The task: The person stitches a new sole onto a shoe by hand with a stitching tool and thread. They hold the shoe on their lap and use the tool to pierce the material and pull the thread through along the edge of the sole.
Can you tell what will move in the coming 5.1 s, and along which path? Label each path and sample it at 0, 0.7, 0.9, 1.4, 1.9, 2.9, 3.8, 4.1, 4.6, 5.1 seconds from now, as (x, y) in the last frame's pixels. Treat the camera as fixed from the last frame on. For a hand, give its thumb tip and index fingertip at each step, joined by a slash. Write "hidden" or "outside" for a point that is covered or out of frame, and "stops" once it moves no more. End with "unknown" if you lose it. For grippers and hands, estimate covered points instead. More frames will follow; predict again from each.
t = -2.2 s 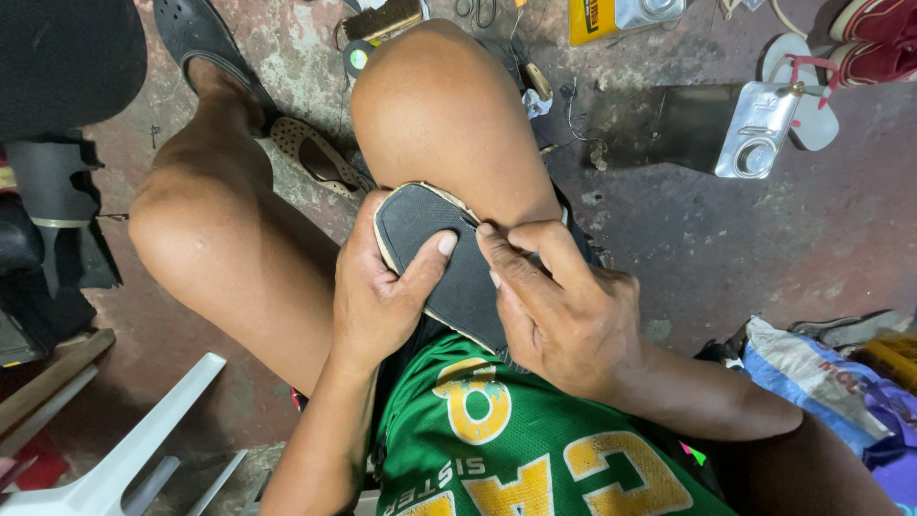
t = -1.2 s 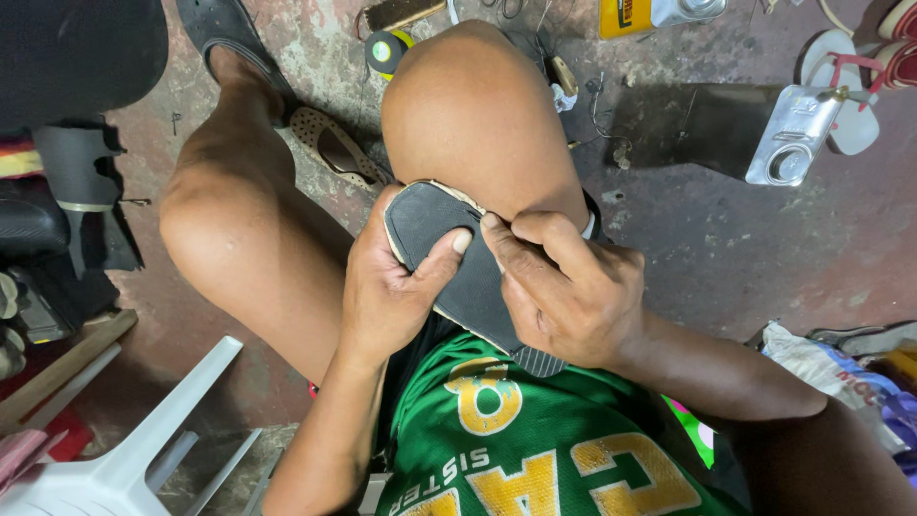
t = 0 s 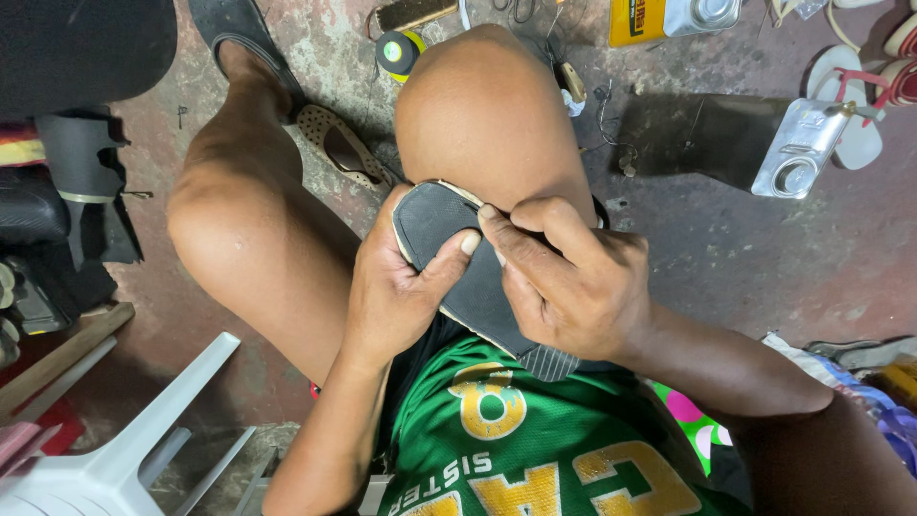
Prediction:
beige shoe with black sole: (470, 275) (471, 279) (472, 280) (472, 279) (471, 282) (479, 298) stops
wooden-handled stitching awl: (499, 228) (490, 223) (489, 223) (484, 218) (480, 218) (515, 243) (510, 238) stops
left hand: (473, 239)/(454, 209) (476, 243)/(455, 214) (475, 244)/(456, 213) (475, 243)/(455, 215) (475, 245)/(458, 217) (484, 257)/(475, 231) stops
right hand: (512, 249)/(488, 212) (507, 248)/(476, 208) (505, 250)/(474, 207) (499, 241)/(469, 202) (494, 240)/(466, 203) (521, 263)/(503, 228) (516, 256)/(498, 219) (514, 252)/(495, 218) stops

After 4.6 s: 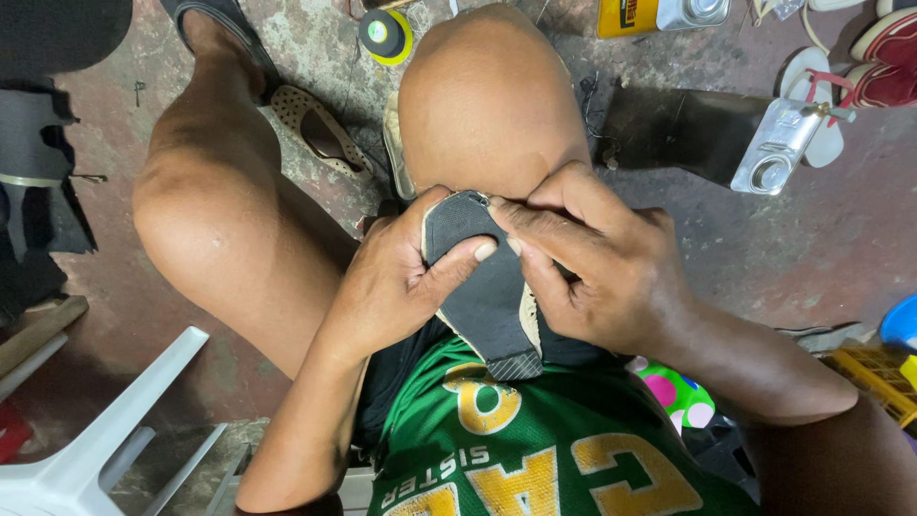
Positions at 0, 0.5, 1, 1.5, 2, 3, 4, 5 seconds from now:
beige shoe with black sole: (479, 282) (477, 283) (460, 291) (454, 292) (454, 290) (456, 297) (454, 297) (386, 313)
wooden-handled stitching awl: (516, 226) (515, 225) (554, 242) (522, 254) (526, 250) (579, 236) (514, 264) (625, 227)
left hand: (488, 246)/(476, 216) (486, 246)/(475, 213) (475, 256)/(472, 229) (472, 266)/(470, 232) (474, 268)/(471, 232) (474, 282)/(480, 245) (475, 270)/(471, 243) (302, 298)/(317, 247)
right hand: (517, 240)/(499, 205) (516, 236)/(497, 203) (531, 233)/(503, 207) (513, 252)/(493, 223) (520, 251)/(495, 227) (547, 244)/(522, 223) (510, 267)/(492, 232) (616, 240)/(604, 227)

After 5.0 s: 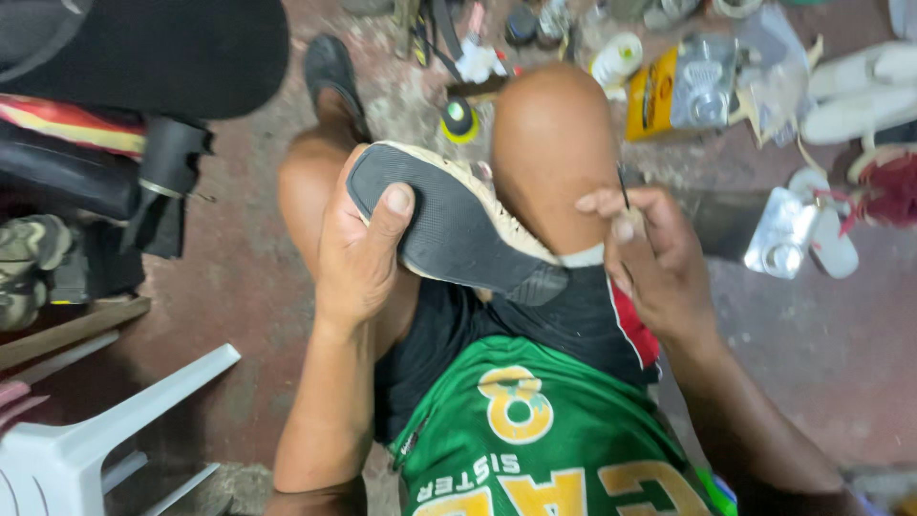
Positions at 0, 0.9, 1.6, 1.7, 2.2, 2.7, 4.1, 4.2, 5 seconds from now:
beige shoe with black sole: (451, 225) (490, 192) (483, 148) (467, 129) (427, 115) (400, 138) (515, 214) (511, 219) (502, 230)
wooden-handled stitching awl: (628, 215) (611, 46) (577, 56) (576, 61) (574, 221) (561, 131) (606, 173) (601, 214) (561, 234)
left hand: (404, 188)/(413, 172) (360, 175)/(456, 178) (450, 151)/(479, 128) (435, 138)/(459, 111) (399, 134)/(422, 104) (404, 183)/(431, 150) (508, 200)/(487, 177) (507, 203)/(485, 173) (502, 205)/(483, 182)
right hand: (621, 222)/(612, 217) (580, 50)/(589, 43) outside/(554, 41) (580, 61)/(561, 70) (568, 219)/(559, 181) (514, 137)/(538, 113) (584, 177)/(589, 130) (579, 211)/(595, 160) (549, 246)/(549, 214)

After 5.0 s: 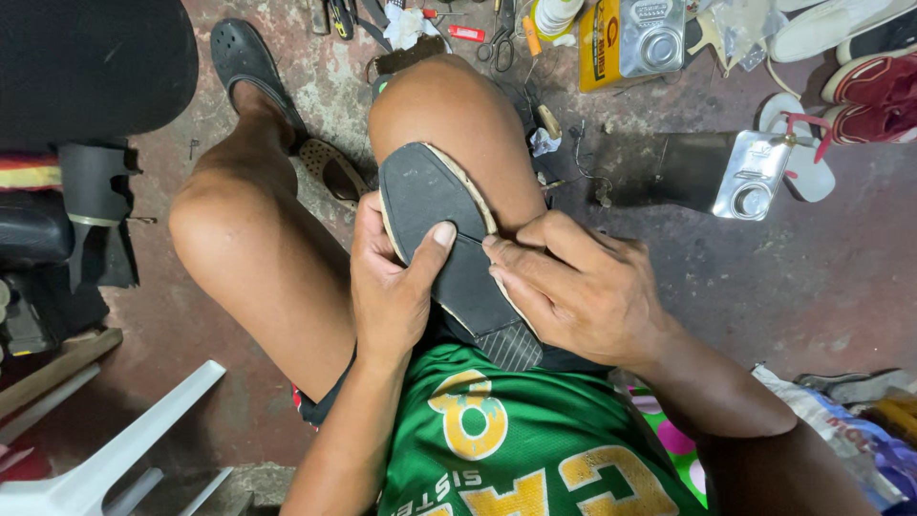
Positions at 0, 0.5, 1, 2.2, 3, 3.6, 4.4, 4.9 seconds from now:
beige shoe with black sole: (451, 254) (428, 239) (431, 248) (435, 245) (440, 244) stops
wooden-handled stitching awl: (509, 262) (557, 312) (506, 266) (510, 272) (508, 262) (506, 254) (512, 256) (506, 246)
left hand: (445, 228)/(422, 202) (413, 217)/(386, 192) (432, 231)/(394, 187) (438, 228)/(402, 215) (444, 226)/(408, 210) (453, 230)/(410, 200) stops
right hand: (500, 274)/(491, 244) (533, 309)/(525, 279) (482, 269)/(476, 234) (494, 274)/(484, 233) (495, 267)/(485, 230) (495, 257)/(488, 220) (502, 267)/(494, 227) (498, 254)/(488, 216)

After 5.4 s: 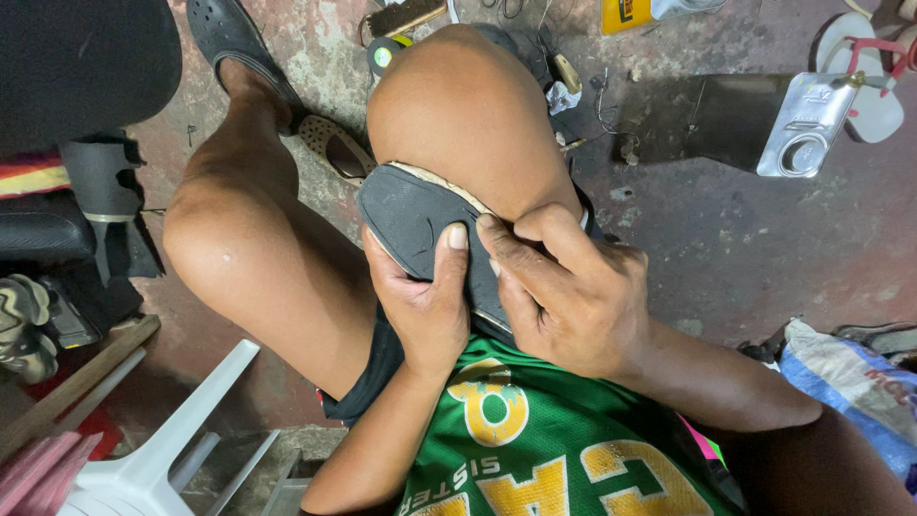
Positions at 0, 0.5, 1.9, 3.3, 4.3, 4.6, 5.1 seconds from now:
beige shoe with black sole: (444, 245) (444, 245) (463, 268) (444, 247) (451, 247) stops
wooden-handled stitching awl: (509, 255) (500, 248) (429, 213) (527, 303) (531, 295) (532, 293) (528, 288)
right hand: (503, 261)/(485, 223) (496, 254)/(477, 218) (426, 219)/(392, 186) (514, 304)/(497, 265) (520, 306)/(505, 265) (523, 304)/(508, 265) (520, 300)/(503, 259)

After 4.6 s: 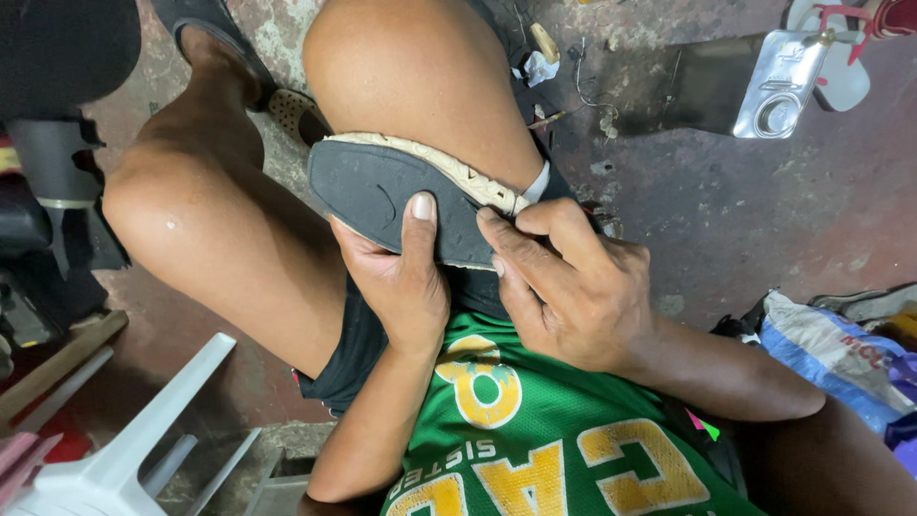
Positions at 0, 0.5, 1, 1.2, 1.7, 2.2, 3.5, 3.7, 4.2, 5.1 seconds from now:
beige shoe with black sole: (428, 206) (430, 206) (427, 206) (425, 205) (425, 206) (422, 202) (455, 214) (453, 212) (438, 228) (453, 223)
wooden-handled stitching awl: (513, 248) (508, 243) (500, 235) (494, 231) (483, 221) (473, 211) (493, 189) (522, 197) (522, 243) (466, 179)
left hand: (420, 199)/(371, 171) (417, 200)/(369, 171) (417, 200)/(377, 171) (418, 200)/(378, 171) (422, 200)/(382, 172) (422, 194)/(383, 168) (418, 201)/(385, 173) (417, 204)/(383, 172) (431, 228)/(387, 194) (434, 208)/(395, 173)
right hand: (504, 261)/(487, 219) (502, 257)/(481, 214) (491, 248)/(470, 202) (489, 245)/(468, 202) (475, 236)/(455, 191) (469, 227)/(445, 179) (495, 165)/(469, 143) (519, 206)/(491, 142) (484, 240)/(461, 205) (437, 181)/(406, 141)

